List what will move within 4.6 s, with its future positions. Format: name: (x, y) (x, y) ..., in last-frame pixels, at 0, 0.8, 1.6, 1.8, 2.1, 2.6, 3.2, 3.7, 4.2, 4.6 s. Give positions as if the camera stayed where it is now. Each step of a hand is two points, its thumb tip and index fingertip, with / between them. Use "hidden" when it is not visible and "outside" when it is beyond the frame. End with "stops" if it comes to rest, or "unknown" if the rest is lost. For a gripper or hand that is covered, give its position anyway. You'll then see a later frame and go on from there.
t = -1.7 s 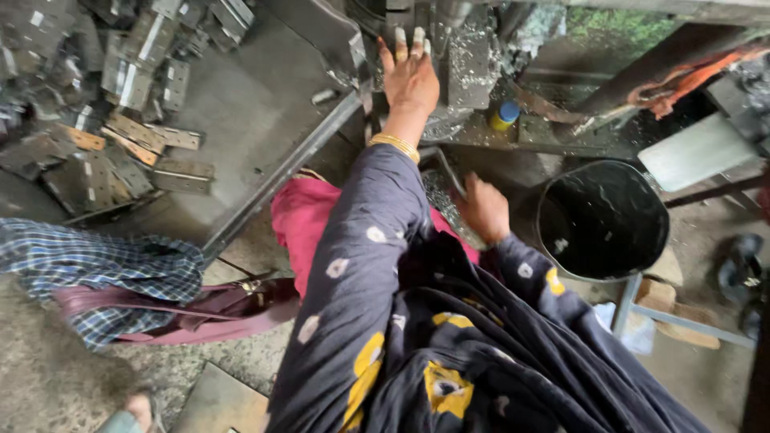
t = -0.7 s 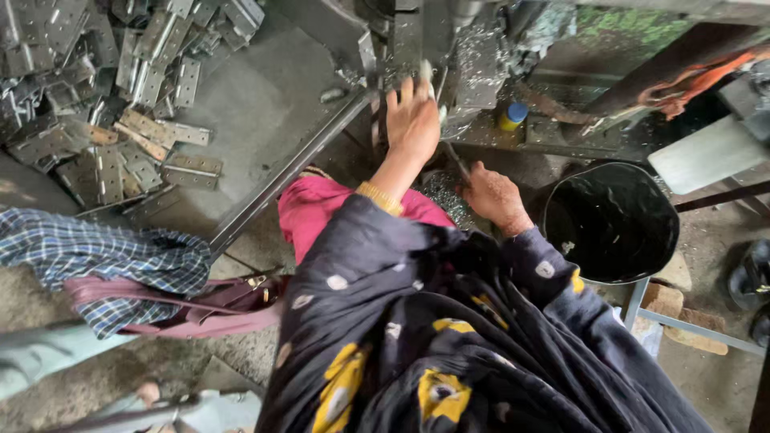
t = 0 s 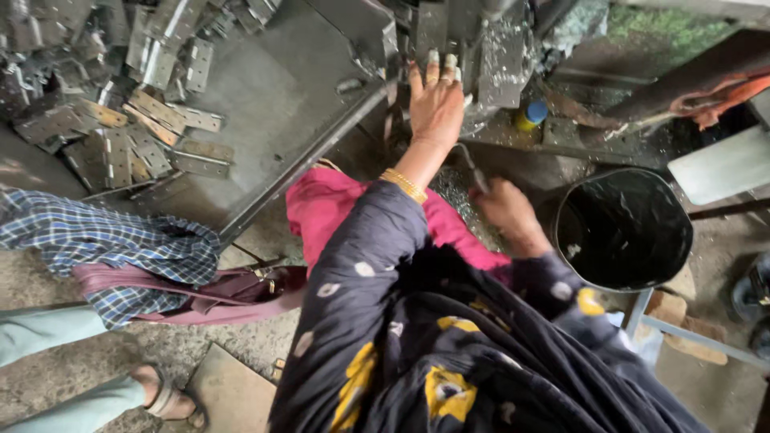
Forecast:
gray steel hinge: (455, 46) (451, 20) (449, 38) stops
brownish steel hinge: hidden hidden (203, 152) (209, 143) (277, 143) stops
perforated steel hinge: hidden hidden hidden hidden hidden hidden hidden (234, 129) (233, 127) (440, 89)
left hand: (458, 88)/(453, 69) (451, 73)/(448, 53) (237, 135)/(198, 142) (251, 132)/(227, 122) (252, 128)/(238, 122) (250, 154)/(208, 136) (242, 159)/(207, 131) (233, 119)/(184, 125) (239, 124)/(228, 121) (454, 110)/(453, 91)
right hand: (474, 192)/(484, 195) (471, 204)/(486, 204) (500, 172)/(508, 167) (498, 171)/(508, 166) (505, 173)/(512, 167) (498, 173)/(501, 166) (500, 178)/(504, 170) (498, 179)/(502, 169) (495, 175)/(504, 165) (473, 188)/(494, 165)

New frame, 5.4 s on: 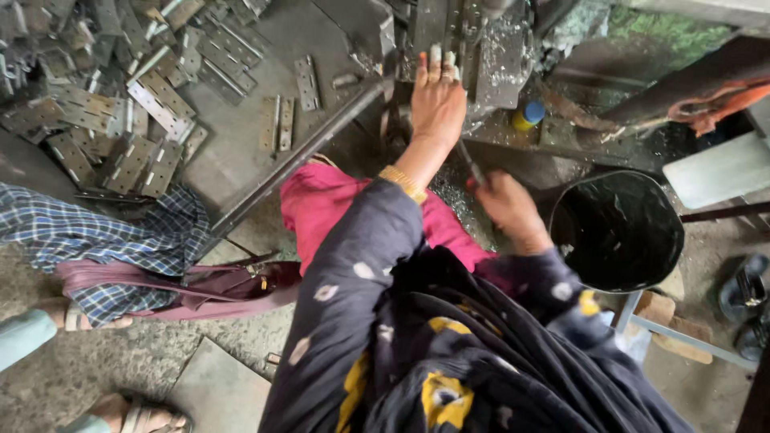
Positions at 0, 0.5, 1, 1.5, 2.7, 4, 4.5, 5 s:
bent metal lever handle: (473, 167) (472, 161) (464, 187) (479, 156) (472, 168) (468, 165) (471, 168) (477, 164)
brownish steel hinge: (277, 124) (277, 124) (277, 124) (277, 124) (277, 124) (277, 124) (277, 124) (285, 107)
perforated steel hinge: (455, 48) (451, 28) (448, 22) (451, 106) (457, 38) (452, 12) (459, 14) (467, 16)
left hand: (448, 81)/(450, 55) (452, 70)/(451, 49) (450, 64)/(449, 33) (450, 119)/(454, 102) (463, 78)/(450, 45) (454, 68)/(451, 39) (438, 59)/(435, 33) (291, 115)/(278, 107)
right hand: (469, 187)/(487, 191) (472, 186)/(482, 183) (467, 197)/(482, 195) (494, 151)/(504, 139) (473, 187)/(489, 183) (469, 188)/(485, 192) (471, 194)/(486, 186) (495, 166)/(502, 157)

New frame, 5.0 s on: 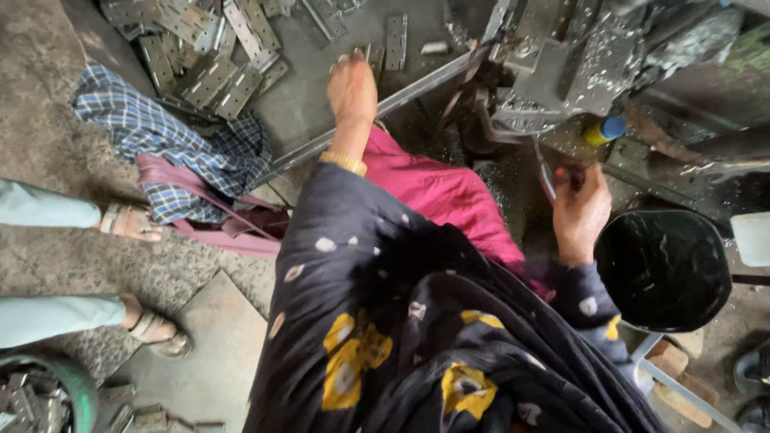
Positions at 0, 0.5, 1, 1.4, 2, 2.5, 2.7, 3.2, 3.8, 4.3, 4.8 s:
bent metal lever handle: (543, 170) (542, 170) (543, 176) (547, 174) (531, 184) (534, 176) (527, 186) (534, 180) (555, 178) (549, 170) (535, 175)
brownish steel hinge: (371, 63) (366, 55) (448, 44) (578, 74) (579, 45) (576, 35) (579, 21) (588, 10) (588, 33) (573, 55) (567, 53)
left hand: (370, 73)/(360, 62) (360, 77)/(350, 63) (426, 57)/(421, 39) (554, 123)/(564, 90) (555, 96)/(556, 61) (547, 76)/(554, 49) (557, 70)/(561, 41) (571, 51)/(579, 24) (585, 75)/(593, 55) (544, 102)/(541, 87) (544, 101)/(548, 76)
right hand: (559, 177)/(570, 171) (549, 184)/(567, 176) (548, 190)/(567, 180) (544, 194)/(567, 185) (527, 204)/(535, 207) (526, 204)/(535, 213) (526, 206)/(532, 209) (526, 201)/(537, 210) (573, 165)/(583, 162) (553, 176)/(567, 171) (526, 200)/(536, 205)

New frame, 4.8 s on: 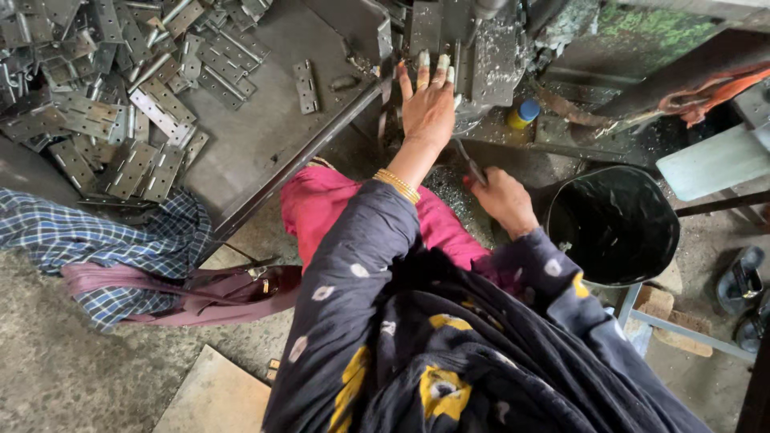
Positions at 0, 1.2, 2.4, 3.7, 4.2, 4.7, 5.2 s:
bent metal lever handle: (470, 164) (471, 172) (467, 162) (513, 141) (491, 142) (465, 166) (469, 172)
brownish steel hinge: (452, 51) (451, 23) (461, 26) (461, 26) hidden hidden hidden
narrow gray steel hinge: (307, 87) (307, 87) (285, 87) (448, 130) (459, 72) (453, 27) (455, 29)
left hand: (451, 97)/(448, 73) (446, 69)/(443, 38) (304, 91)/(291, 78) (431, 112)/(435, 105) (463, 118)/(451, 98) (457, 80)/(446, 55) (449, 78)/(448, 60)
right hand: (470, 189)/(481, 190) (470, 193)/(478, 194) (461, 165)/(475, 147) (456, 141)/(479, 101) (490, 155)/(495, 154) (473, 185)/(487, 185) (475, 193)/(476, 192)

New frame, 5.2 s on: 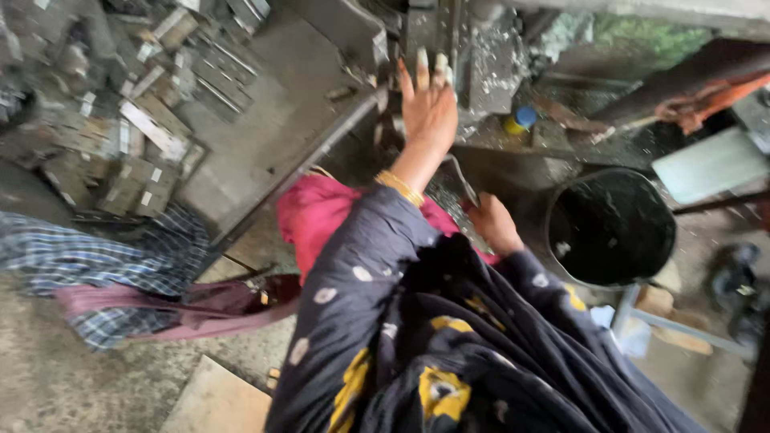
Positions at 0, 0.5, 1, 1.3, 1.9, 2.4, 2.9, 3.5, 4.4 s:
bent metal lever handle: (464, 184) (469, 183) (470, 177) (472, 173) (472, 171) (473, 173) (464, 193) (470, 180) (474, 183)
narrow gray steel hinge: (443, 51) (444, 49) (443, 66) (448, 44) (448, 62) (451, 55) (442, 43) (444, 43) (471, 45)
left hand: (440, 93)/(439, 75) (438, 93)/(441, 67) (455, 121)/(434, 93) (462, 82)/(473, 58) (447, 102)/(441, 93) (449, 98)/(445, 79) (444, 86)/(439, 61) (445, 80)/(440, 58) (268, 87)/(229, 64)
right hand: (471, 204)/(472, 203) (471, 210)/(480, 220) (486, 170)/(500, 159) (486, 165)/(496, 153) (486, 177)/(492, 165) (471, 205)/(481, 204) (467, 209)/(478, 206) (469, 201)/(484, 203) (500, 169)/(511, 164)

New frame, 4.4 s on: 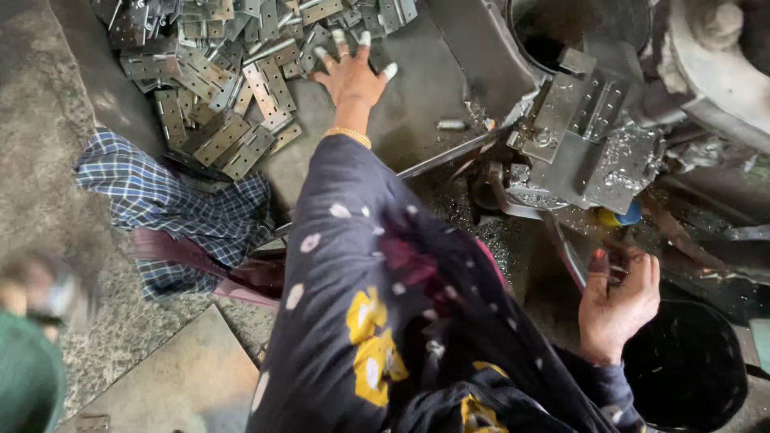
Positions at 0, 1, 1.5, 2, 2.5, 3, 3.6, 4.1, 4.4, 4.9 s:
bent metal lever handle: (565, 250) (559, 248) (552, 248) (539, 267) (545, 247) (537, 245) (542, 242) (564, 252) (567, 250) (542, 240)
shiny steel hinge: hidden (450, 108) (572, 155) (586, 146) (580, 128) (587, 107) (601, 86) (592, 125) (575, 149) (577, 123)
left hand: (390, 70)/(363, 34) (432, 114)/(441, 101) (561, 200)/(559, 162) (563, 182)/(568, 156) (556, 165)/(565, 139) (570, 143)/(573, 123) (581, 130)/(583, 113) (590, 167)/(604, 151) (559, 185)/(551, 173) (564, 165)/(566, 136)
right hand: (601, 249)/(616, 249) (553, 263)/(580, 255) (537, 261)/(560, 258) (528, 279)/(533, 289) (530, 268)/(538, 280) (528, 271)/(538, 276) (533, 268)/(550, 270) (583, 248)/(605, 240) (585, 247)/(607, 243) (534, 261)/(546, 269)

